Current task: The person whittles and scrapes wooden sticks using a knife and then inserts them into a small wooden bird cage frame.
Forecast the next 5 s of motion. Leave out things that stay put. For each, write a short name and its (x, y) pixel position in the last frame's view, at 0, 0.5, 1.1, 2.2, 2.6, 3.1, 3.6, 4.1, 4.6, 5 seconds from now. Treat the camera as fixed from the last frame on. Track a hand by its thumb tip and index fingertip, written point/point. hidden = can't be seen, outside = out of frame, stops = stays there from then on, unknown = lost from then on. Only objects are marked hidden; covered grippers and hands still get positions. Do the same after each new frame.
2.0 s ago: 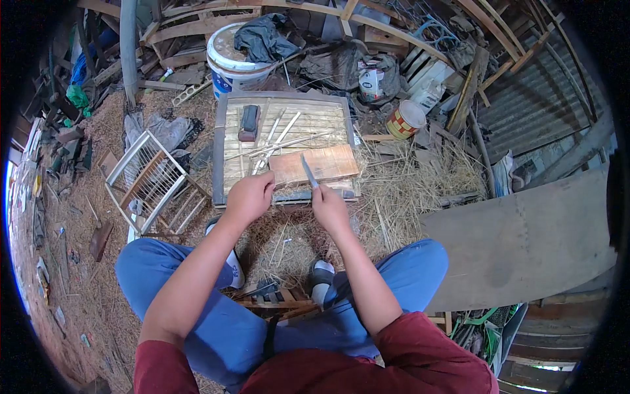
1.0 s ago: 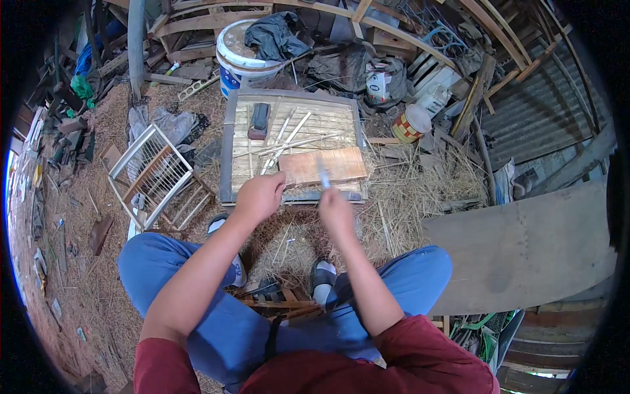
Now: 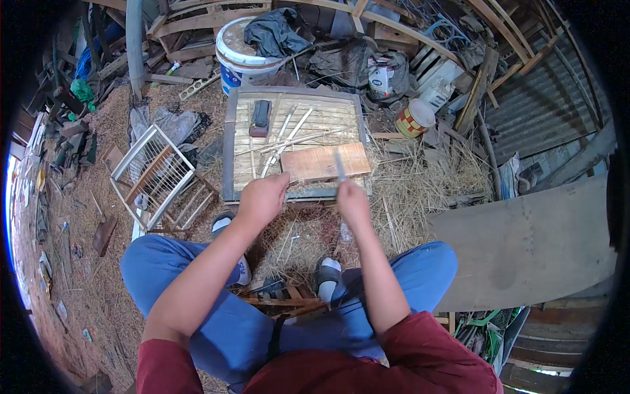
black-handled knife: (342, 173) (340, 174) (318, 182) (307, 184) (327, 178) (335, 174) (343, 172) (311, 183) (325, 177) (319, 180)
right hand: (342, 181)/(339, 189) (339, 183)/(338, 190) (326, 188)/(326, 195) (320, 190)/(321, 198) (333, 187)/(332, 194) (334, 184)/(333, 191) (338, 182)/(337, 190) (318, 190)/(319, 198) (331, 186)/(331, 194) (325, 187)/(325, 195)

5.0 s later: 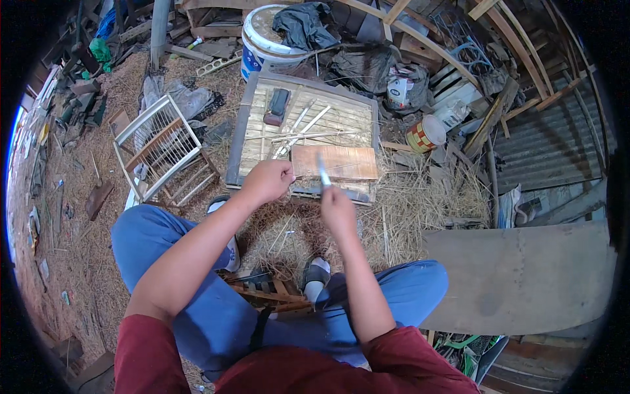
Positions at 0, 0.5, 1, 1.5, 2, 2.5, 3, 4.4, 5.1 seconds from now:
black-handled knife: (325, 178) (351, 175) (312, 182) (332, 175) (352, 177) (316, 181) (319, 180) (328, 183) (354, 178)
right hand: (330, 187)/(328, 194) (341, 185)/(339, 194) (319, 191)/(318, 198) (334, 184)/(331, 193) (344, 184)/(341, 190) (327, 188)/(325, 195) (331, 188)/(329, 195) (335, 192)/(340, 197) (351, 190)/(354, 194)

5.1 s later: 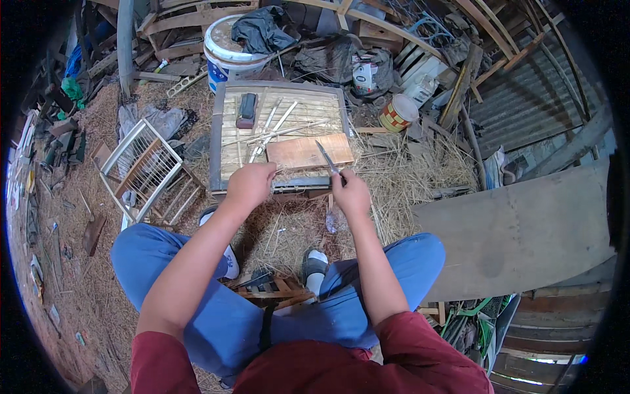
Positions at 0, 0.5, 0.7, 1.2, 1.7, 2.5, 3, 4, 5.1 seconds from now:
black-handled knife: (332, 164) (329, 171) (343, 167) (320, 175) (350, 167) (313, 170) (288, 176) (305, 167) (310, 170)
right hand: (331, 176)/(335, 181) (334, 179)/(340, 184) (345, 176)/(349, 182) (329, 184)/(334, 188) (350, 175)/(349, 181) (316, 177)/(316, 181) (296, 182)/(296, 188) (299, 181)/(298, 186) (315, 180)/(311, 187)

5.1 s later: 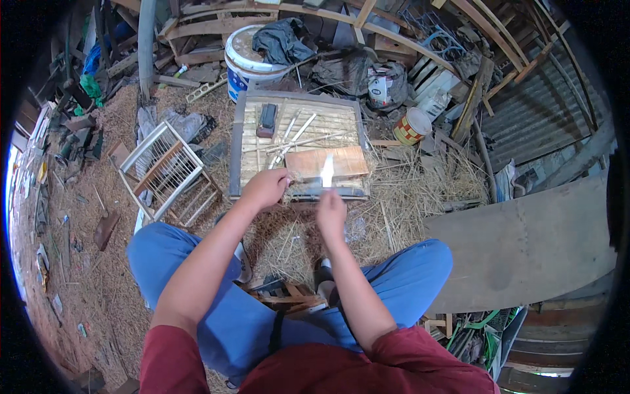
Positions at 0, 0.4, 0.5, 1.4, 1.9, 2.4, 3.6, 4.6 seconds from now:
black-handled knife: (327, 180) (415, 161) (431, 156) (469, 182) (465, 182) (394, 181) (378, 169) (339, 155)
thin wooden stick: (322, 177) (376, 138) (386, 152) (422, 182) (421, 174) (334, 205) (307, 145) (331, 176)
left hand: (294, 178)/(289, 178) (320, 179)/(319, 183) (325, 191)/(324, 193) (333, 224)/(332, 224) (321, 202)/(324, 199) (314, 165)/(324, 155) (302, 131)/(306, 125) (310, 189)/(305, 190)
right hand: (331, 190)/(327, 197) (396, 158)/(400, 165) (401, 156)/(414, 160) (424, 185)/(452, 189) (416, 180)/(443, 186) (339, 205)/(374, 196) (327, 195)/(356, 190) (338, 176)/(346, 168)

